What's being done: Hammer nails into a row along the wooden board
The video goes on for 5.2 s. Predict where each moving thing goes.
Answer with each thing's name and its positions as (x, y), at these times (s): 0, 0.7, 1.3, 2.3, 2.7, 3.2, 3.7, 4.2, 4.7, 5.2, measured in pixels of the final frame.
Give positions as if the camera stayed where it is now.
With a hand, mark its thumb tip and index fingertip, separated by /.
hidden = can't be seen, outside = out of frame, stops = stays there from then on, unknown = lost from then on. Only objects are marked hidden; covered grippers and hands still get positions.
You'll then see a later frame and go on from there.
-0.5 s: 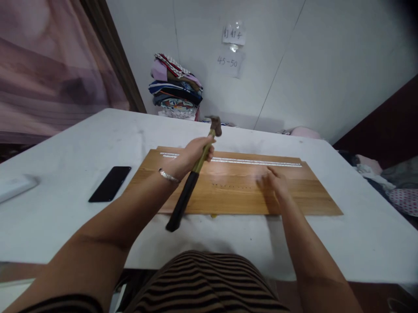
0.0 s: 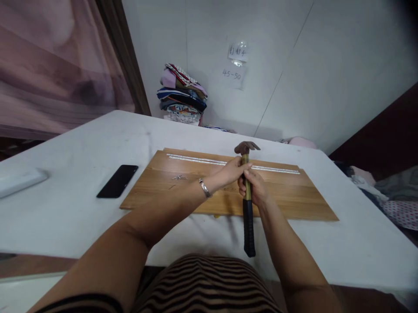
claw hammer with yellow and black handle: (248, 199) (248, 230) (246, 231) (245, 228) stops
left hand: (254, 163)/(248, 169) (212, 185)/(213, 180) (212, 185)/(214, 181) (210, 187)/(218, 185) stops
right hand: (243, 171)/(243, 178) (230, 199)/(235, 203) (227, 199)/(233, 202) stops

